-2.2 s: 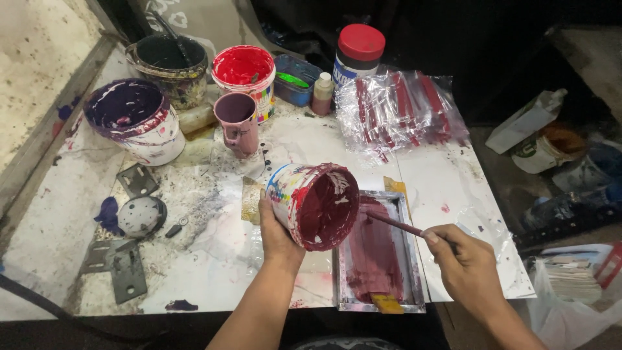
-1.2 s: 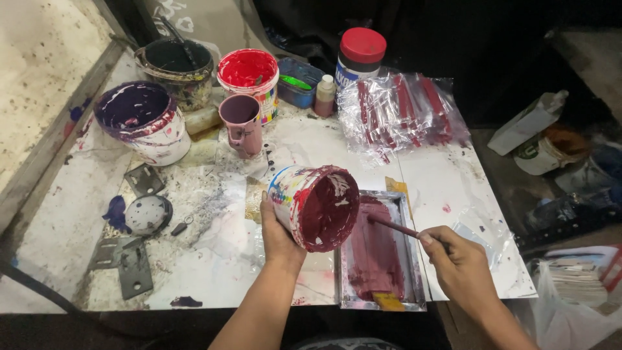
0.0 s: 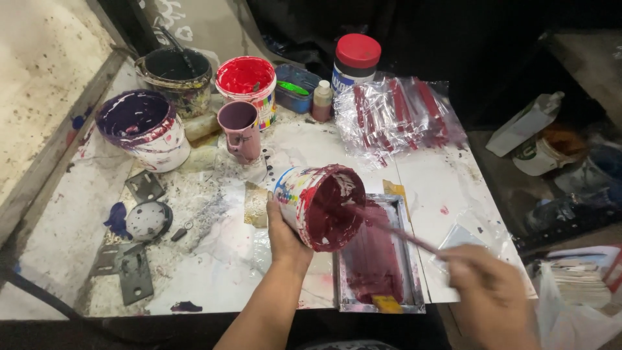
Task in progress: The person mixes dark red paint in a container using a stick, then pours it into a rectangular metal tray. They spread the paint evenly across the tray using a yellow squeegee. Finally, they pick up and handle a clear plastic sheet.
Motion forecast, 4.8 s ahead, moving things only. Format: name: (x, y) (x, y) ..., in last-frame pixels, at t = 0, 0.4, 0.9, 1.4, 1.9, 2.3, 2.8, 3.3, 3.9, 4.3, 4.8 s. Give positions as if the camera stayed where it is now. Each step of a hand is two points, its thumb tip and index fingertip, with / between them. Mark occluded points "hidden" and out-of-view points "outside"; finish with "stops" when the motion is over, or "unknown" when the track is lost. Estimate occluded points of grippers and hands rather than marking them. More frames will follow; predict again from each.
tub of dark red paint: (322, 206) (320, 206) (328, 189) (337, 157) (318, 151) (310, 138) (303, 135) stops
paint-covered stirring stick: (397, 231) (348, 240) (347, 224) (347, 185) (323, 164) (320, 144) (310, 132) stops
left hand: (271, 193)/(297, 184) (269, 193)/(299, 180) (280, 166)/(309, 164) (294, 147)/(297, 157) (283, 148)/(288, 155) (277, 142)/(286, 148) (268, 158)/(275, 160) (239, 241)/(236, 228) (335, 275)/(328, 244) (361, 296)/(347, 241) (357, 304)/(346, 233)
right hand: (455, 263)/(437, 257) (362, 267)/(361, 224) (409, 183)/(360, 184) (400, 157)/(357, 165) (378, 141)/(340, 156) (363, 133)/(332, 150) (374, 148)/(357, 148) (445, 267)/(439, 253) (392, 311)/(392, 288) (385, 310)/(382, 295) (383, 306)/(383, 297)

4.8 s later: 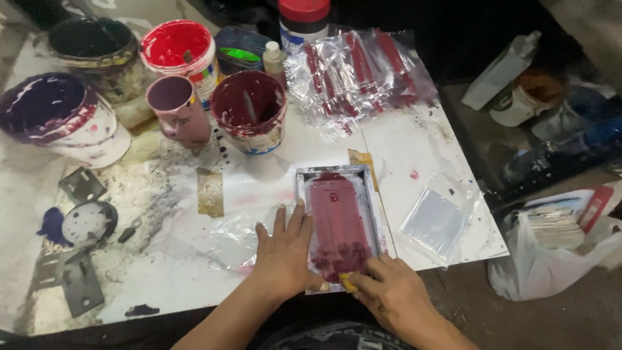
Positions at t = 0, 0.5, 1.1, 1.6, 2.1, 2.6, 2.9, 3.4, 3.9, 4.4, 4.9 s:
yellow squeegee: (349, 282) (348, 283) (342, 197) (333, 187) (349, 259) (339, 181) (343, 213) (351, 255) (339, 184) (350, 266) (337, 182)
right hand: (351, 286)/(351, 277) (355, 287)/(350, 279) (347, 199)/(342, 193) (334, 187)/(334, 186) (357, 264)/(353, 262) (341, 182)/(341, 180) (346, 213)/(348, 211) (357, 261)/(352, 253) (338, 184)/(337, 186) (362, 268)/(352, 264) (337, 183)/(336, 180)

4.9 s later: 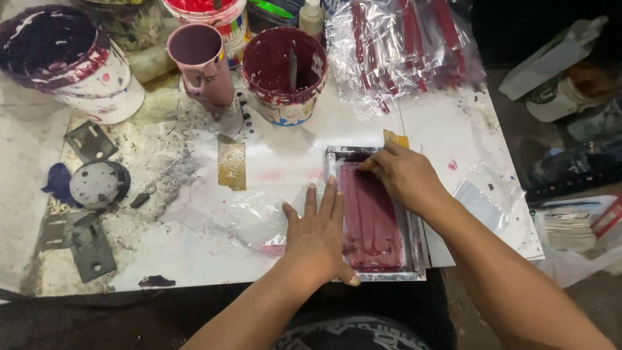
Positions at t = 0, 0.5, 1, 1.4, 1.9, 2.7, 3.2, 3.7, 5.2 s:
yellow squeegee: (366, 165) (372, 235) (382, 240) (371, 160) (367, 173) (366, 203) (381, 256) (371, 171) (379, 269)
right hand: (370, 167)/(369, 164) (393, 247)/(378, 234) (387, 241)/(384, 243) (377, 164)/(372, 159) (380, 178)/(372, 169) (375, 204)/(374, 202) (389, 258)/(388, 256) (375, 175)/(374, 171) (380, 294)/(387, 257)

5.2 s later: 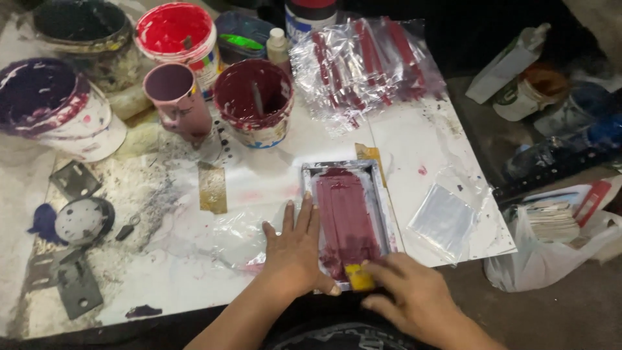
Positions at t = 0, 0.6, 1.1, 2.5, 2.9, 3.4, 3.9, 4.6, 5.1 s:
yellow squeegee: (360, 277) (362, 277) (360, 279) (298, 295) (309, 294) (316, 291) stops
rectangular metal screen frame tray: (346, 224) (354, 223) (353, 223) (288, 234) (299, 234) (303, 231) stops
left hand: (336, 295)/(317, 206) (322, 222)/(303, 199) (317, 223)/(310, 233) (247, 241)/(242, 246) (257, 239)/(252, 243) (262, 236)/(258, 244) (258, 237)/(255, 246) (263, 234)/(258, 246) (264, 236)/(259, 247)
right hand: (363, 302)/(366, 265) (392, 208)/(402, 220) (392, 212)/(405, 222) (377, 256)/(375, 256) (361, 293)/(355, 282) (363, 290)/(358, 281) (366, 286)/(360, 277) stops

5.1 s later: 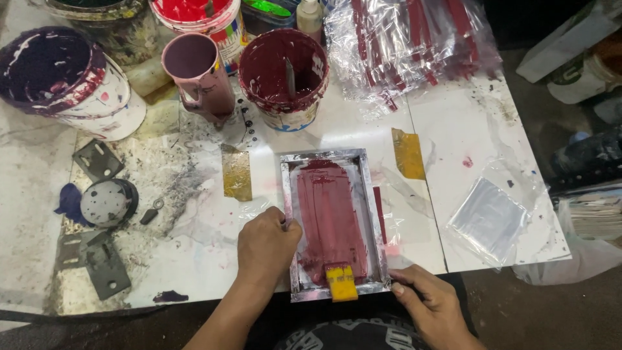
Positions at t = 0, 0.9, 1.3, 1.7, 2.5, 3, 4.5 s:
yellow squeegee: (341, 283) (340, 284) (338, 284) (338, 283) (340, 284) (342, 283) (321, 173)
left hand: (288, 225)/(283, 236) (288, 225)/(282, 234) (287, 225)/(281, 233) (287, 224)/(281, 235) (294, 222)/(285, 226) (303, 232)/(282, 204) (317, 300)/(291, 219)
right hand: (396, 285)/(387, 271) (396, 285)/(387, 271) (393, 286)/(386, 271) (393, 287)/(385, 271) (389, 287)/(392, 260) (388, 284)/(392, 271) (320, 174)/(330, 177)

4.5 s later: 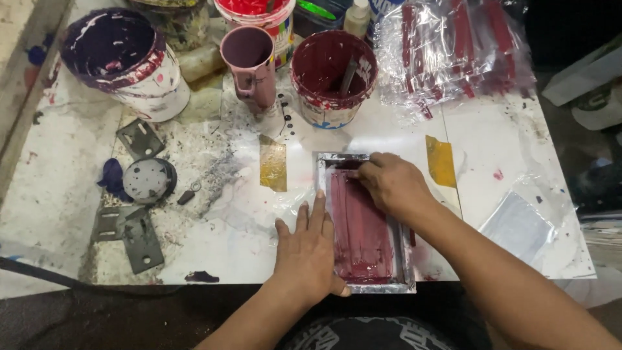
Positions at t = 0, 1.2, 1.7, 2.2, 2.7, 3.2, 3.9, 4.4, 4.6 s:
yellow squeegee: (354, 174) (360, 218) (374, 206) (356, 177) (357, 223) (373, 197) (365, 188) (346, 165) (344, 165)
right hand: (357, 174)/(366, 177) (357, 225)/(368, 222) (377, 208)/(375, 214) (357, 179)/(361, 180) (349, 226)/(359, 226) (375, 197)/(371, 199) (369, 187)/(361, 181) (353, 166)/(358, 166) (350, 165)/(357, 167)

